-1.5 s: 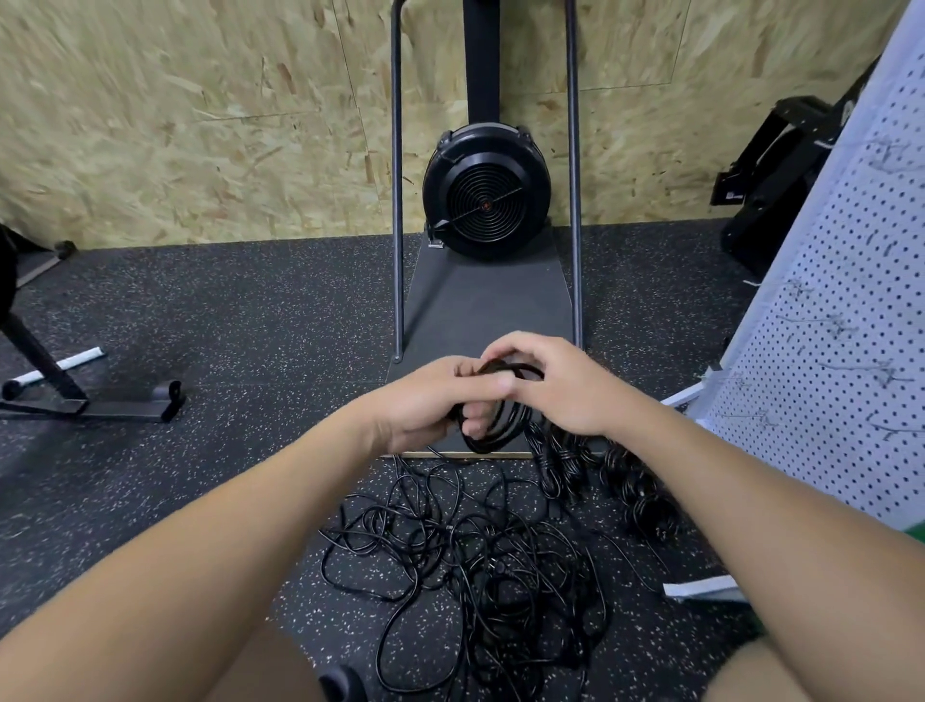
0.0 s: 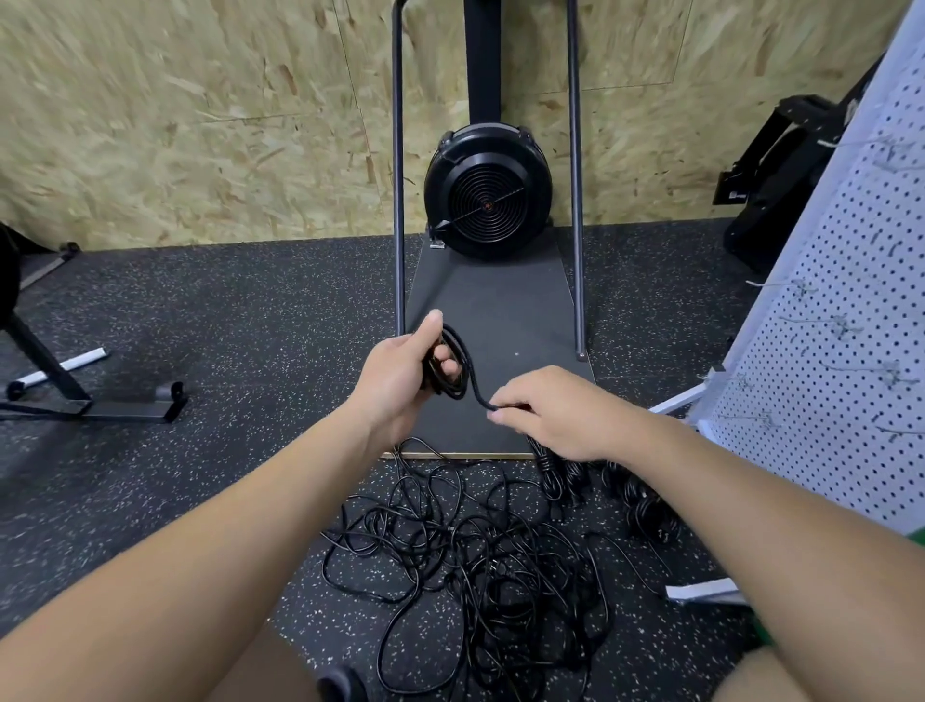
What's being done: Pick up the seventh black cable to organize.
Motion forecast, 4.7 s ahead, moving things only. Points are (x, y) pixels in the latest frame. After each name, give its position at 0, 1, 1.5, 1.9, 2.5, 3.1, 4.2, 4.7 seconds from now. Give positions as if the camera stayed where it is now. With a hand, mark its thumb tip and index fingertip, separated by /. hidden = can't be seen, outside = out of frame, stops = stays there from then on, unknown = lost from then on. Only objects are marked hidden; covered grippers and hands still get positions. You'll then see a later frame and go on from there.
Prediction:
black power cable: (454, 369) (501, 394) (480, 418) (490, 405) (485, 421) (501, 393) (493, 415) (496, 402)
left hand: (446, 318)/(441, 346) (479, 335)/(511, 375) (467, 369)/(474, 385) (482, 335)/(489, 363) (462, 369)/(473, 381) (479, 380)/(515, 364) (489, 365)/(503, 366) (485, 346)/(489, 361)
right hand: (494, 412)/(522, 429) (495, 346)/(521, 386) (477, 399)/(482, 382) (493, 375)/(514, 385) (478, 386)/(477, 373) (534, 362)/(536, 353) (496, 398)/(503, 393) (516, 343)/(531, 373)

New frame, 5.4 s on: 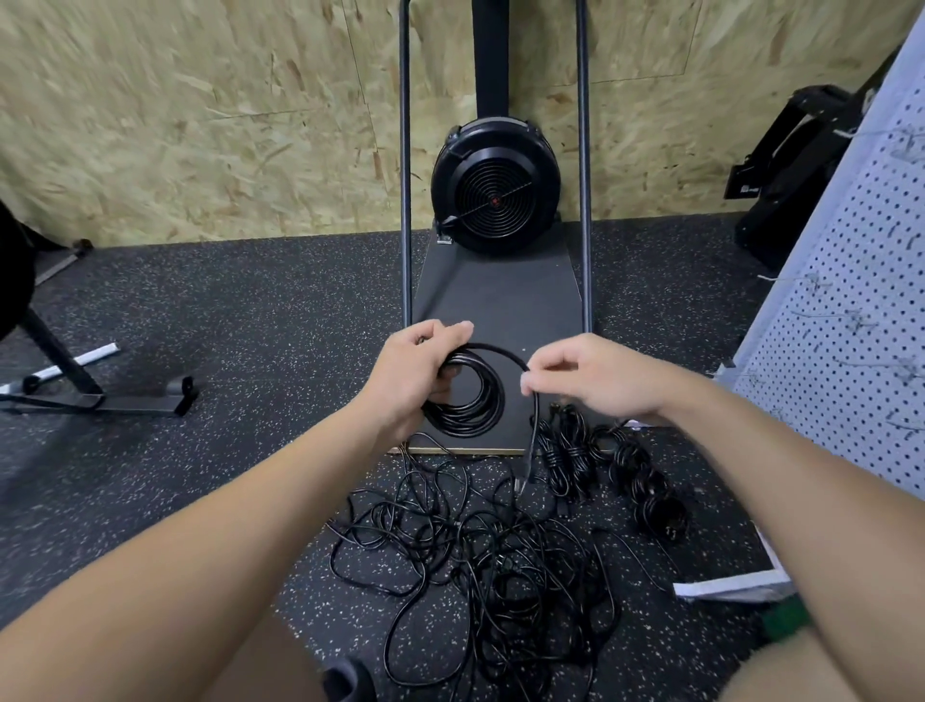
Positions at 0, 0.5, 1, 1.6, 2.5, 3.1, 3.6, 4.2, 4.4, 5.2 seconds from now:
black power cable: (470, 394) (492, 400) (493, 401) (461, 365) (503, 389) (505, 433) (519, 405) stops
left hand: (472, 328)/(437, 351) (499, 322)/(474, 353) (507, 326)/(471, 363) (452, 302)/(425, 331) (508, 395)/(492, 372) (509, 417)/(483, 425) (529, 387)/(535, 367) (520, 383)/(530, 362) (527, 376)/(538, 354) (511, 376)/(521, 366)
right hand: (526, 381)/(535, 401) (545, 341)/(545, 346) (508, 372)/(490, 375) (518, 375)/(489, 364) (536, 352)/(513, 359) (545, 403)/(562, 422) (527, 390)/(516, 399) (528, 392)/(517, 405) (537, 391)/(516, 396) (538, 432)/(505, 384)

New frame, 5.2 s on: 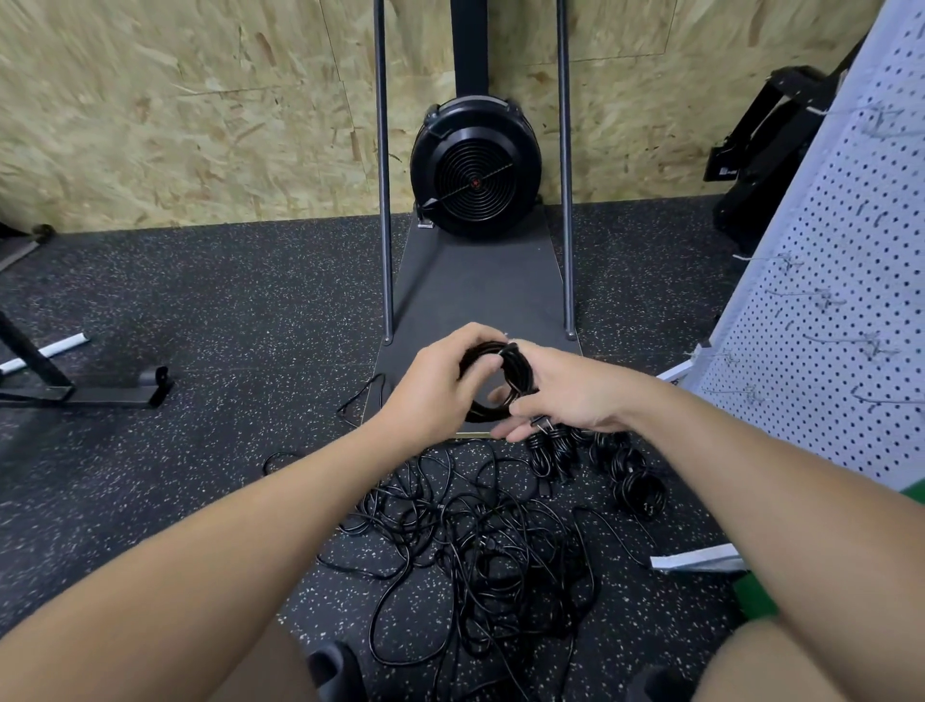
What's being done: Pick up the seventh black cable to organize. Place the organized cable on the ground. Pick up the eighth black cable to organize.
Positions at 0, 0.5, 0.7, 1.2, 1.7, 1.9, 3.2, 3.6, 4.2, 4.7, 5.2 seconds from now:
black power cable: (497, 381) (491, 369) (498, 355) (584, 369) (651, 480) (652, 499) (626, 511) stops
black power cable: hidden hidden hidden hidden hidden hidden (547, 525) (518, 496) (463, 456) (488, 417) (480, 410)
left hand: (489, 357)/(499, 347) (499, 352)/(493, 323) (494, 358)/(496, 318) (565, 365)/(557, 363) (639, 494)/(622, 491) (631, 511)/(628, 503) (567, 517)/(564, 505) (514, 423)/(527, 436) (455, 332)/(464, 331) (447, 384)/(443, 361) (484, 366)/(477, 370)
right hand: (516, 412)/(483, 366) (521, 412)/(493, 369) (533, 375)/(504, 353) (610, 375)/(605, 372) (667, 486)/(661, 483) (668, 500)/(667, 496) (558, 485)/(561, 488) (540, 409)/(540, 425) (492, 320)/(483, 350) (492, 308)/(485, 331) (499, 272)/(489, 277)

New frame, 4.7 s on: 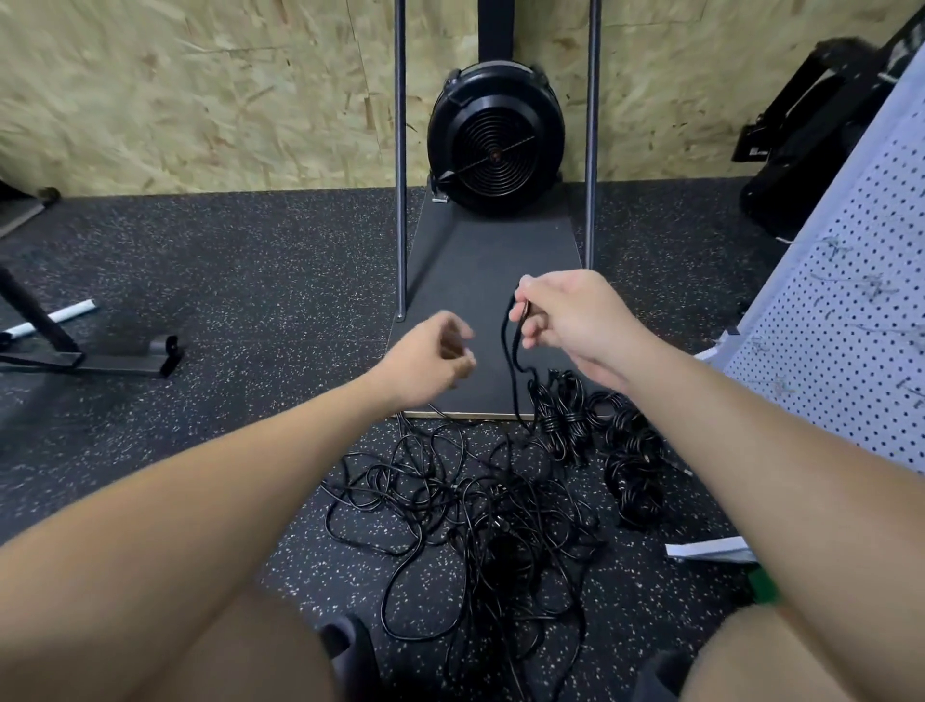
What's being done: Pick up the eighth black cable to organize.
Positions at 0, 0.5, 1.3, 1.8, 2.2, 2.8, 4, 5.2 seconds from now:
black power cable: (517, 398) (508, 391) (504, 350) (497, 360) (532, 332) (498, 390) (514, 365) (516, 380)
left hand: (472, 362)/(468, 339) (512, 346)/(503, 349) (514, 292)/(501, 311) (483, 275)/(480, 296) (461, 284)/(454, 300) (513, 329)/(529, 343) (509, 308)/(513, 329) (516, 331)/(498, 358)
right hand: (526, 284)/(518, 308) (536, 246)/(525, 250) (539, 367)/(531, 359) (536, 409)/(553, 419) (527, 341)/(542, 348) (525, 365)/(502, 360) (548, 357)/(526, 353) (531, 324)/(525, 334)

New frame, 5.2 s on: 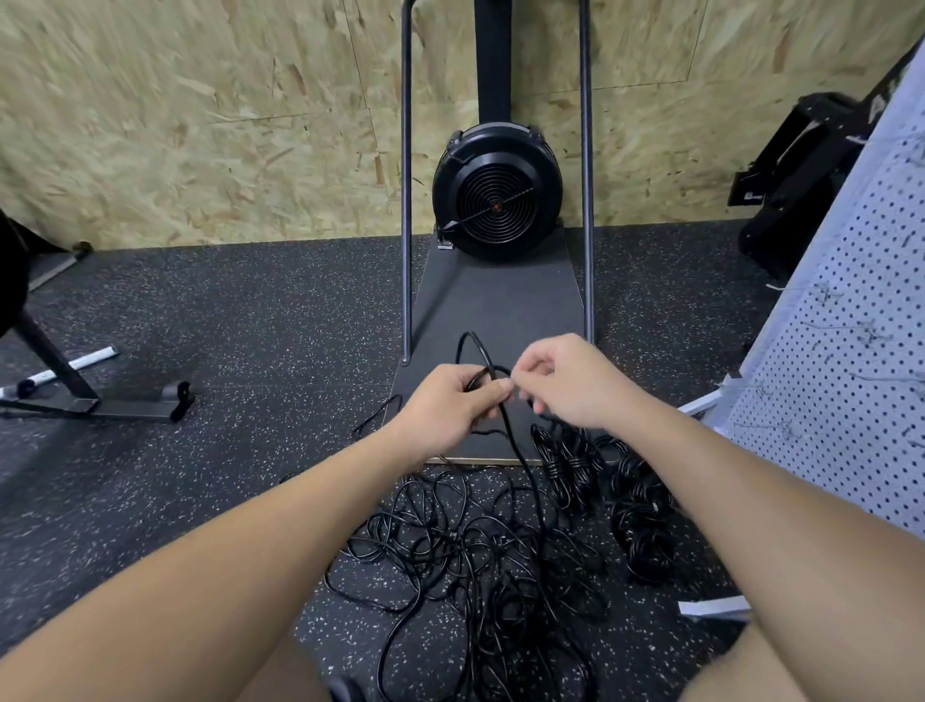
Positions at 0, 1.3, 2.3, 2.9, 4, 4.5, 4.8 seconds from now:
black power cable: (509, 431) (519, 425) (514, 444) (493, 439) (506, 444) (485, 434) (480, 431)
left hand: (508, 383)/(492, 409) (527, 429)/(520, 448) (484, 386)/(495, 388) (477, 362)/(484, 386) (504, 408)/(502, 422) (474, 339)/(481, 364) (463, 332)/(477, 357)
right hand: (523, 376)/(517, 385) (526, 309)/(509, 315) (500, 400)/(507, 425) (506, 382)/(505, 392) (508, 347)/(510, 358) (488, 472)/(484, 464) (487, 475)/(482, 480)

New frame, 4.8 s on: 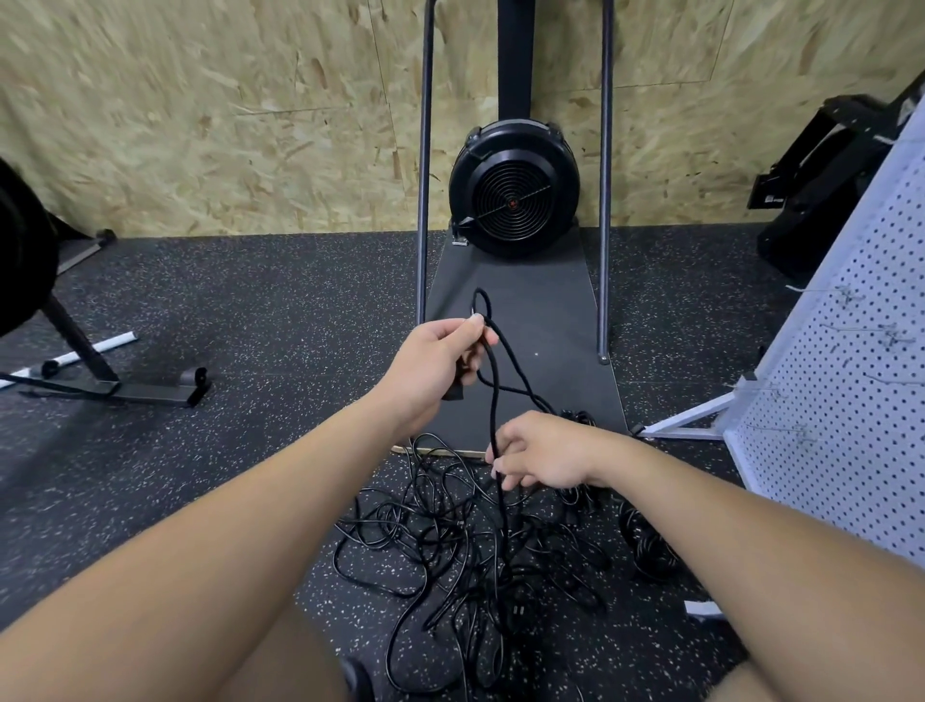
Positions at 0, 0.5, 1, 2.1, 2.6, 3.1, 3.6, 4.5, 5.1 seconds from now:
black power cable: (494, 420) (518, 420) (504, 433) (506, 407) (494, 438) (491, 418) (496, 420) (484, 414) (515, 400)
left hand: (481, 321)/(494, 347) (480, 368)/(503, 368) (515, 369)/(514, 404) (462, 384)/(486, 337) (494, 385)/(495, 410) (479, 299)/(488, 329) (457, 333)/(466, 325) (464, 303)/(473, 319) (462, 346)/(481, 329)
right hand: (499, 464)/(494, 469) (520, 331)/(508, 351) (535, 366)/(545, 381) (515, 297)/(505, 310) (519, 334)/(515, 332) (503, 453)/(492, 447) (500, 366)/(500, 388) (481, 457)/(475, 448) (521, 346)/(497, 351)

